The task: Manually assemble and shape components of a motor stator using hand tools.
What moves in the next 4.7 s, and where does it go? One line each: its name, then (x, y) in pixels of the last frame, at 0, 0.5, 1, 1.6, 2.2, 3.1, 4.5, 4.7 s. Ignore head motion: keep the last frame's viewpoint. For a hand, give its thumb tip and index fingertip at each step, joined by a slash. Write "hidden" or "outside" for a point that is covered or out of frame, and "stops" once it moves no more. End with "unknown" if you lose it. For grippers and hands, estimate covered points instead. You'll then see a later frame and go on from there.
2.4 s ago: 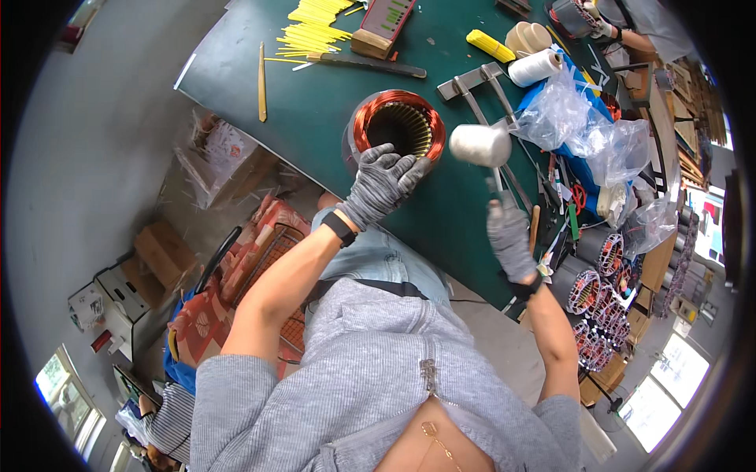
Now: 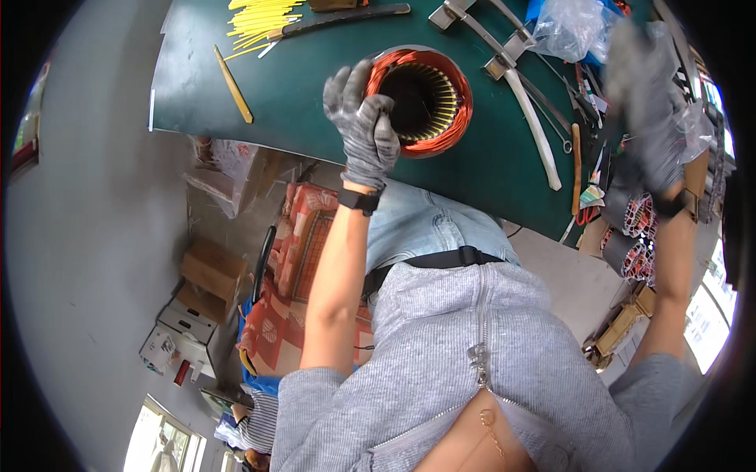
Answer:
white-headed mallet with teal handle: (638, 24) (453, 110) (460, 132) hidden hidden (468, 98) (501, 124) (501, 124)
long white plastic bar: (535, 127) (535, 127) (535, 127) (535, 127) (535, 127) (535, 127) (481, 63) (475, 65)
left hand: (402, 100)/(406, 95) (376, 110)/(379, 100) (377, 95)/(385, 90) (368, 109)/(371, 97) (384, 91)/(391, 91) (380, 85)/(389, 80) (374, 81)/(389, 52) (373, 82)/(387, 54)
right hand: (639, 98)/(620, 70) (557, 143)/(550, 116) (534, 181)/(525, 149) (589, 72)/(576, 44) (587, 139)/(580, 111) (551, 156)/(547, 130) (472, 116)/(468, 121) (471, 117)/(465, 123)

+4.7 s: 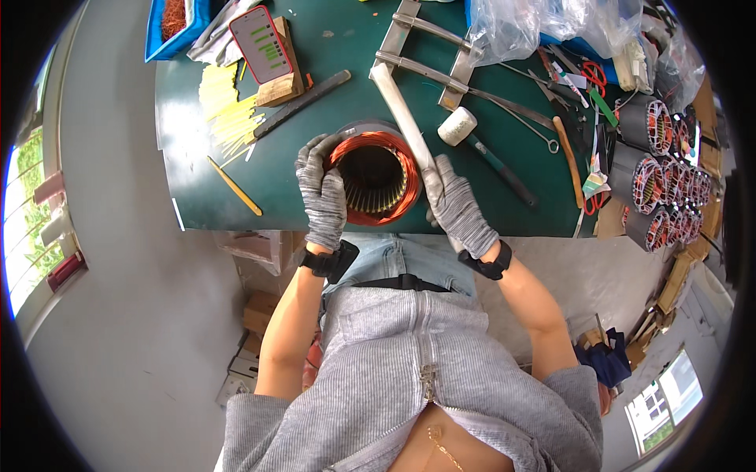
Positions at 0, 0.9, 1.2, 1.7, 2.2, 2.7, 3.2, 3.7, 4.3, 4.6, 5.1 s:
motor stator with copper windings: (372, 173) (377, 180) (375, 187) (366, 189) (361, 188) (361, 186) (355, 183) (346, 186) (355, 183) stops
long white plastic bar: (410, 132) (403, 142) (385, 144) (368, 145) (364, 92) (365, 133) (428, 65) (388, 64) (384, 58) stops
thin metal rod with ring end: (526, 124) (526, 124) (526, 124) (526, 124) (526, 124) (526, 124) (526, 124) (526, 124) (526, 124) (592, 116) (601, 118)
chair with red patterned cushion: (308, 351) (308, 351) (308, 351) (308, 351) (308, 351) (308, 351) (308, 351) (308, 351) (308, 351) (308, 351) (360, 322)
left hand: (334, 173)/(337, 140) (351, 177)/(351, 143) (349, 192)/(342, 157) (343, 207)/(302, 177) (334, 209)/(312, 184) (326, 189)/(312, 160) (306, 193)/(294, 162) (298, 197)/(288, 170) (305, 202)/(293, 177) (258, 259)/(259, 255) (404, 318)/(391, 314)
right hand: (433, 168)/(436, 167) (449, 163)/(457, 154) (440, 162)/(440, 154) (424, 154)/(431, 141) (415, 153)/(413, 136) (393, 144)/(400, 124) (422, 90)/(434, 63) (389, 84)/(391, 64) (541, 134)/(540, 126) (588, 133)/(594, 125) (597, 134)/(605, 127)

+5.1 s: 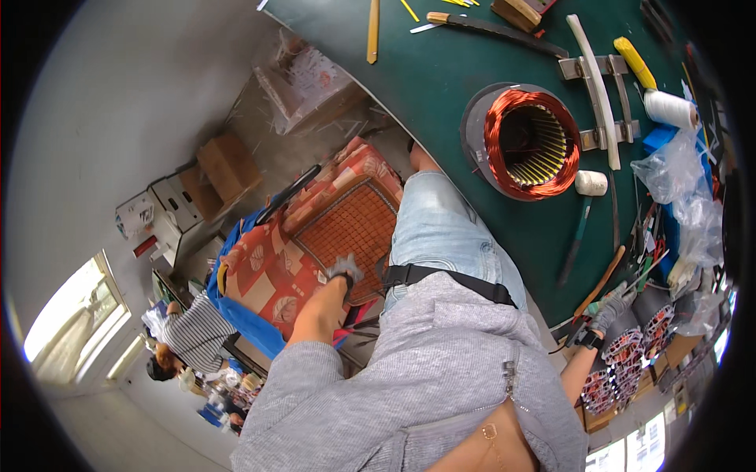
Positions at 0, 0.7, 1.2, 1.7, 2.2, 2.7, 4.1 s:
thin metal rod with ring end: (641, 277) (577, 227) (563, 247) (502, 257) (541, 225) (503, 255) (536, 263)
small dark green plastic sheet: hidden (552, 219) (541, 213) (472, 203) (549, 155) (550, 134) (517, 181)
chair with red patterned cushion: (317, 242) (339, 231) (376, 220) stops
left hand: (359, 271)/(348, 257) (207, 222)/(206, 216) (373, 138)/(389, 136) (446, 204)/(472, 192) (535, 148)/(549, 148) (531, 135)/(546, 123) (501, 177)/(515, 180)
right hand: (623, 282)/(629, 283) (544, 227)/(552, 229) (541, 229)/(541, 226) (474, 242)/(487, 221) (521, 221)/(522, 210) (489, 272)/(506, 264) (533, 275)/(542, 263)

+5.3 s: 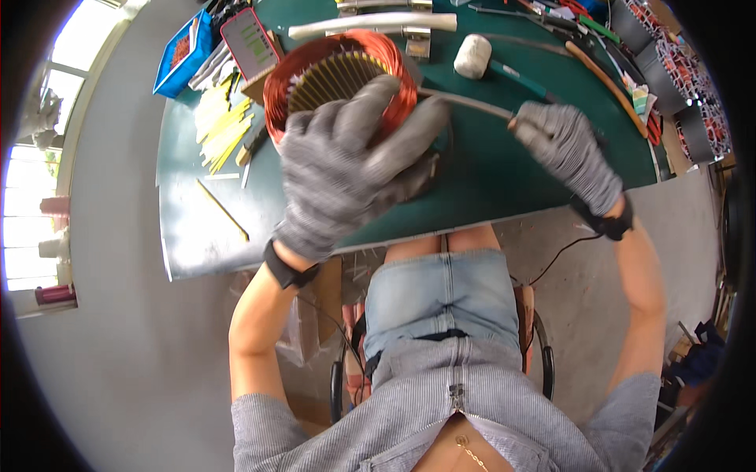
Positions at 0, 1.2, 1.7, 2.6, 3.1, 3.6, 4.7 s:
motor stator with copper windings: (347, 104) (345, 105) (365, 110) (359, 109) (350, 106) (381, 106) (368, 102)
thin metal rod with ring end: (475, 105) (477, 115) (494, 129) (504, 147) (479, 128) (504, 133) (500, 138)
small dark green plastic sheet: (437, 139) (430, 137) (483, 159) (421, 156) (439, 137) (497, 159) (420, 152)
left hand: (419, 158)/(419, 115) (418, 163)/(415, 123) (314, 123)/(323, 145) (396, 176)/(410, 151) (428, 180)/(432, 133) (367, 138)/(356, 139) (393, 174)/(402, 147)
right hand: (519, 132)/(521, 125) (529, 130)/(517, 121) (509, 141)/(519, 149) (583, 188)/(563, 155) (530, 159)/(524, 142) (517, 154)/(525, 161) (591, 178)/(564, 144)

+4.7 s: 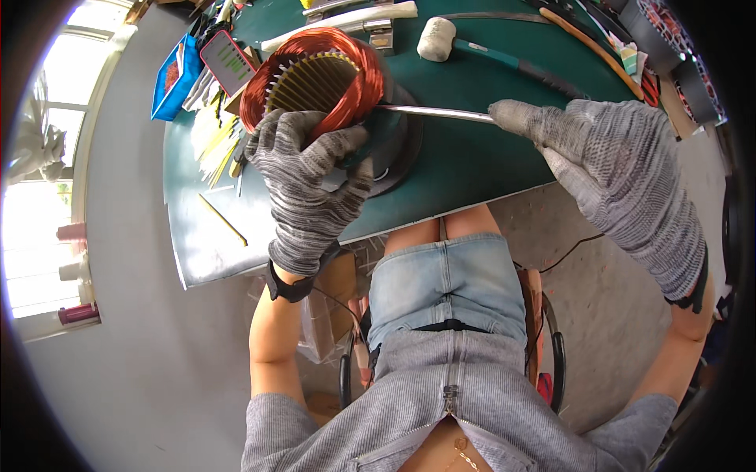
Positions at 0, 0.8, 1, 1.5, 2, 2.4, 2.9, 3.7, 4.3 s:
motor stator with copper windings: (325, 100) (298, 107) (315, 100) (316, 105) (321, 103) (314, 97) (307, 111) (314, 101) (320, 100)
thin metal rod with ring end: (449, 113) (523, 97) (537, 112) (515, 96) (465, 121) (462, 106) (501, 88) (509, 66) (451, 119)
small dark green plastic sheet: (380, 139) (531, 144) (554, 146) (431, 87) (393, 118) (404, 130) (498, 107) (434, 80) (378, 139)
left hand: (358, 164)/(359, 137) (282, 121)/(291, 135) (304, 112)/(304, 121) (396, 107)/(394, 82) (363, 159)/(371, 129) (383, 147)/(376, 120) (315, 113)/(312, 97) (400, 112)/(399, 82) (356, 154)/(357, 127)
right hand: (562, 142)/(522, 108) (514, 93)/(538, 125) (507, 101)/(515, 132) (585, 131)/(573, 123) (555, 169)/(529, 135) (518, 144)/(497, 117) (507, 114)/(526, 136) (565, 120)/(557, 115) (548, 155)/(511, 120)

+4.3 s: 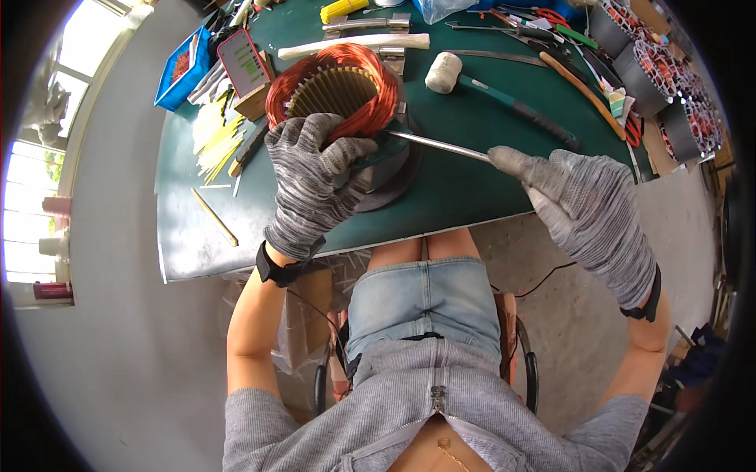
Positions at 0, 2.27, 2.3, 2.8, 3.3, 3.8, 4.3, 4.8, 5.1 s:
motor stator with copper windings: (339, 114) (349, 142) (347, 143) (361, 193) (356, 185) (352, 180) (351, 173) (358, 135) (358, 135)
thin metal rod with ring end: (449, 147) (528, 90) stops
small dark green plastic sheet: (376, 159) (512, 84) stops
bunch of white insulation papers: hidden hidden hidden hidden hidden hidden outside (466, 127) (464, 135)
left hand: (363, 170)/(369, 145) (293, 177)/(293, 160) (293, 182)/(293, 165) (312, 239)/(293, 220) (308, 232)/(298, 218) (312, 222)/(301, 206) (316, 242)/(302, 221) (319, 225)/(311, 202) (455, 251)/(467, 224)
right hand: (534, 186)/(506, 154) (317, 156)/(348, 155) (325, 161)/(355, 161) outside outside outside outside (476, 122)/(478, 97) (504, 141)/(508, 107)

